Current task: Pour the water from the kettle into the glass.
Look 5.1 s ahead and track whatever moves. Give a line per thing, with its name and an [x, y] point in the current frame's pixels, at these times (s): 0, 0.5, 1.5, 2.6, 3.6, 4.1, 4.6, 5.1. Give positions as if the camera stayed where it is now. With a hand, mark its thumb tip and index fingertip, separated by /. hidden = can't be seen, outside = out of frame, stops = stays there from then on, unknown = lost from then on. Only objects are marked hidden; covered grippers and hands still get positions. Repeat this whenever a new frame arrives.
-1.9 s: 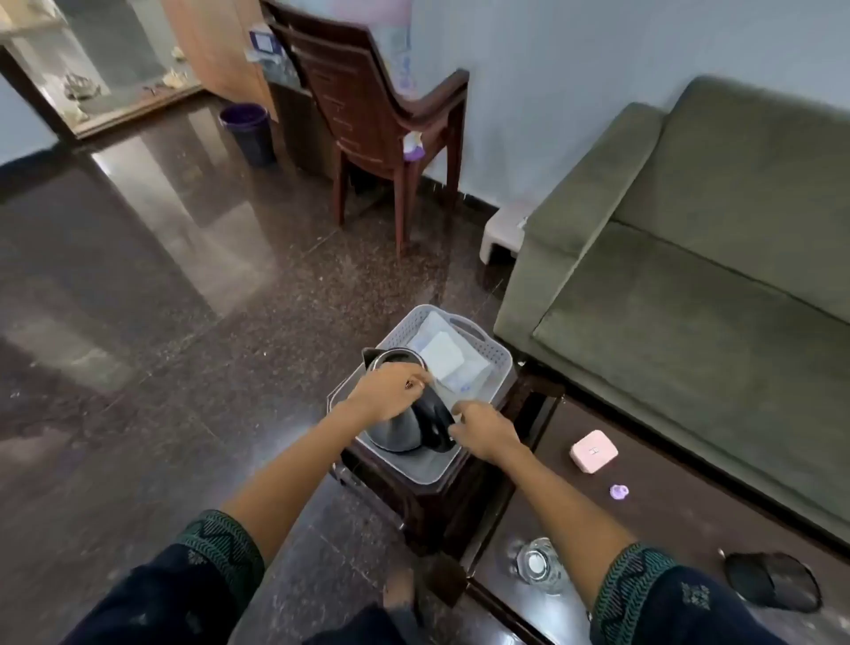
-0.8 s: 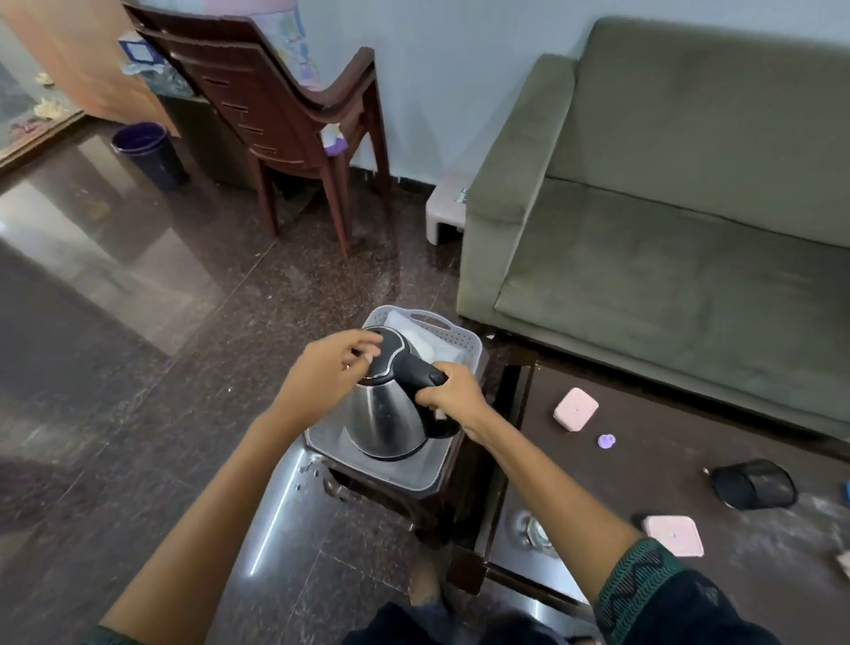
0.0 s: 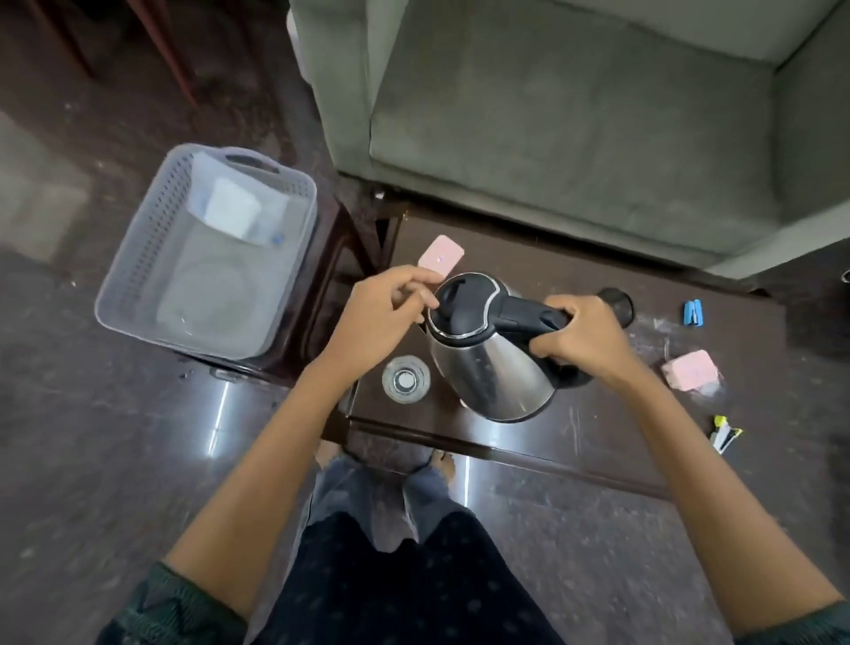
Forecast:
steel kettle with black handle: [489, 348] [480, 376] [458, 390] [478, 392] [485, 398] [486, 399] stops
left hand: [416, 296]/[441, 284] [386, 348]/[400, 336] [409, 407]/[400, 348] stops
right hand: [535, 352]/[547, 338] [512, 387]/[526, 377] [462, 394]/[497, 389] [470, 389]/[502, 385] [473, 392]/[507, 390] stops

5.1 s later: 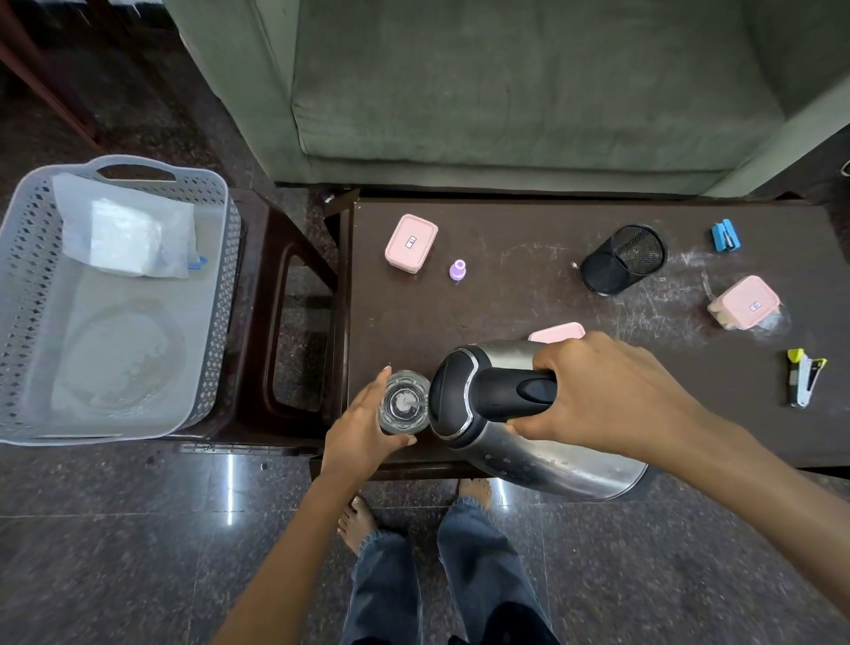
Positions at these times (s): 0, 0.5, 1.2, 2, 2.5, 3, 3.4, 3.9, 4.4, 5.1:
right hand: [505, 410]/[549, 392] [505, 411]/[557, 395] [500, 412]/[552, 393] [496, 416]/[552, 398] [492, 416]/[545, 398] [492, 416]/[538, 396] [490, 417]/[538, 397] [480, 418]/[525, 396] [487, 418]/[534, 396] [490, 419]/[534, 393]

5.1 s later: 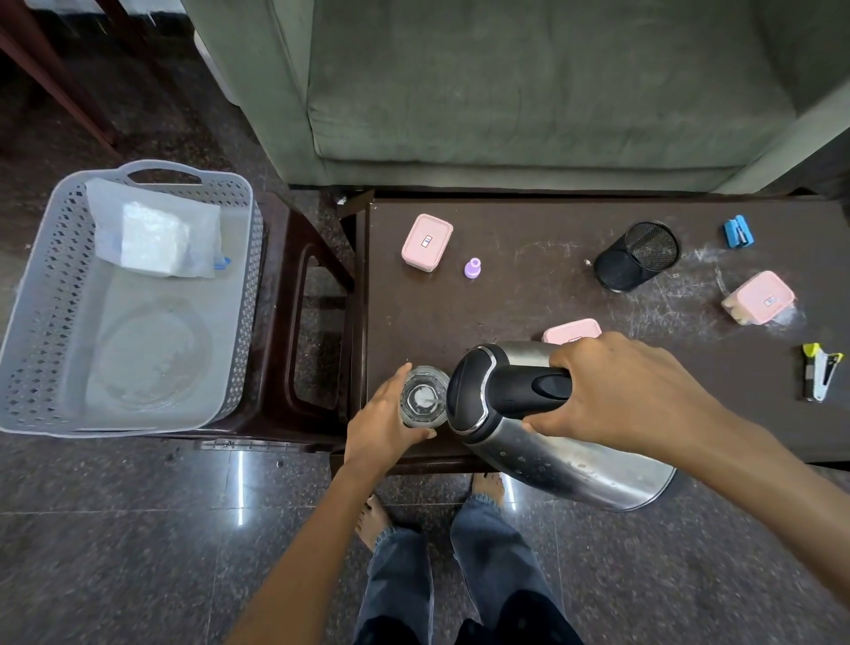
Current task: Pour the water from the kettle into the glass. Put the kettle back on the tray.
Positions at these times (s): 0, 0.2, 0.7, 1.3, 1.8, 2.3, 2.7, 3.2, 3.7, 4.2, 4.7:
steel kettle with black handle: [550, 419] [551, 420] [548, 425] [546, 421] [545, 418] [539, 419] [543, 419] [547, 424] [589, 404] [454, 399] outside
left hand: [438, 430]/[407, 359] [437, 430]/[407, 358] [437, 430]/[407, 358] [438, 429]/[406, 357] [437, 430]/[407, 358] [436, 431]/[406, 359] [437, 429]/[407, 357] [436, 435]/[396, 360] [461, 340]/[483, 339] [260, 354]/[306, 328] outside
right hand: [516, 408]/[559, 383] [515, 409]/[561, 387] [512, 412]/[559, 391] [510, 408]/[555, 385] [506, 405]/[550, 381] [502, 405]/[548, 380] [515, 413]/[564, 393] [576, 426]/[607, 413] [685, 433]/[730, 411] [620, 435]/[637, 380] outside/[21, 296]

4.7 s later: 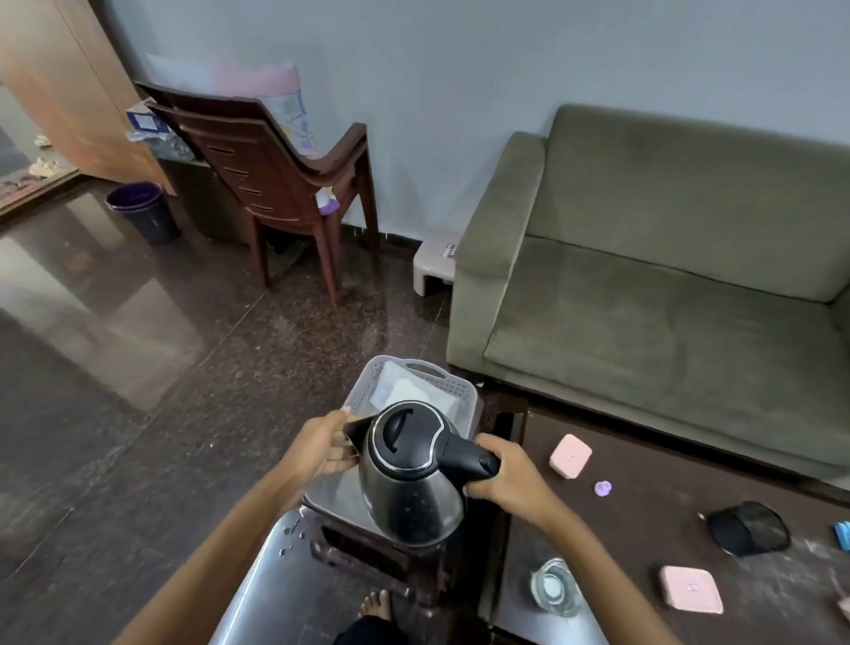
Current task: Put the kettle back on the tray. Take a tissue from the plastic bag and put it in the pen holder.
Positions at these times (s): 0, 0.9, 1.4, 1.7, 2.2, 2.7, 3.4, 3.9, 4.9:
steel kettle with black handle: [413, 473] [379, 463] stops
clear plastic bag with blue zip: [414, 390] [414, 390] [409, 399] [410, 405] [429, 356] [520, 406] [779, 566] outside [841, 644]
left hand: [350, 411]/[372, 421] [357, 395]/[363, 405] [383, 388]/[389, 383] [375, 382]/[386, 378] [395, 352]/[405, 349] [505, 397]/[515, 387] [734, 535]/[719, 514] [725, 534]/[714, 512] [798, 601]/[803, 603]
right hand: [469, 494]/[476, 473] [420, 479]/[417, 463] [441, 394]/[438, 389] [445, 398]/[444, 395] [457, 375]/[450, 369] [575, 411]/[543, 417] outside outside outside

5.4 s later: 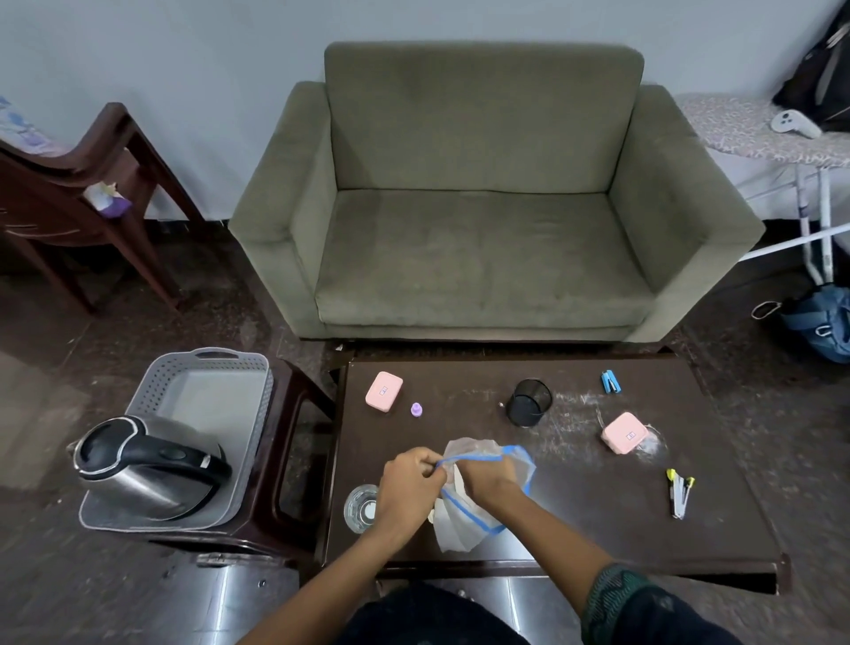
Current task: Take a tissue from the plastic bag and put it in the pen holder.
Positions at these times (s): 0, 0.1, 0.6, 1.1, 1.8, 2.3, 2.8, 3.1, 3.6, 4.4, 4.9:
clear plastic bag with blue zip: [475, 495] [467, 489] [444, 469] [416, 431] [426, 442] stops
white tissue: hidden hidden [453, 437] [547, 444] [509, 443] [494, 435] [487, 423] [489, 433] [495, 433] [562, 401] [542, 396]
left hand: [448, 472]/[451, 474] [441, 466]/[444, 468] [428, 443]/[423, 454] [400, 414]/[390, 423] [451, 431]/[444, 433] [471, 421]/[478, 419] [480, 420]/[486, 418] [492, 423]/[488, 419] [474, 420]/[470, 411] [467, 418]/[474, 417] [474, 421]/[483, 416]
right hand: [459, 486]/[464, 482] [461, 482]/[468, 481] [475, 442]/[470, 440] [553, 452]/[559, 436] [518, 440]/[518, 430] [505, 432]/[503, 425] [485, 418]/[485, 418] [500, 422]/[496, 422] [521, 425]/[521, 420] [594, 404]/[581, 384] [561, 378]/[560, 374]

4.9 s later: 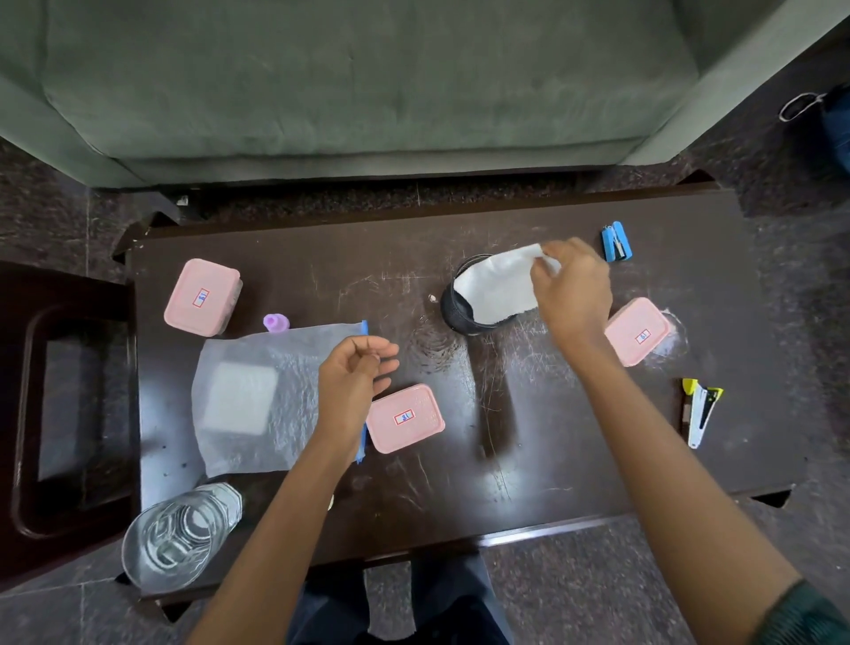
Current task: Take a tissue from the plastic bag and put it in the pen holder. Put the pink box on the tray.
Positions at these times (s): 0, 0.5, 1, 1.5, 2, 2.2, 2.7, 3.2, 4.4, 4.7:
clear drinking glass: [179, 536] [179, 536] [179, 536] [195, 531] [294, 458] [372, 396] [437, 326] [444, 323] [434, 329] [434, 329]
black mesh pen holder: [478, 298] [478, 298] [478, 298] [478, 298] [478, 298] [478, 298] [493, 314] [498, 319] stops
left hand: [374, 353]/[388, 345] [355, 347]/[370, 345] [186, 495]/[190, 470] [199, 568]/[205, 491] [313, 493]/[295, 399] [389, 438]/[372, 358] [448, 362]/[435, 297] [452, 359]/[446, 294] [248, 320]/[225, 289] [249, 318]/[173, 266]
right hand: [546, 257]/[542, 245] [516, 293]/[517, 250] [262, 479]/[256, 480] [306, 475]/[294, 478] [466, 378]/[504, 348] [460, 343]/[529, 294] [468, 337]/[511, 299] [472, 350]/[507, 305] [466, 445]/[456, 425] [403, 460]/[379, 405]

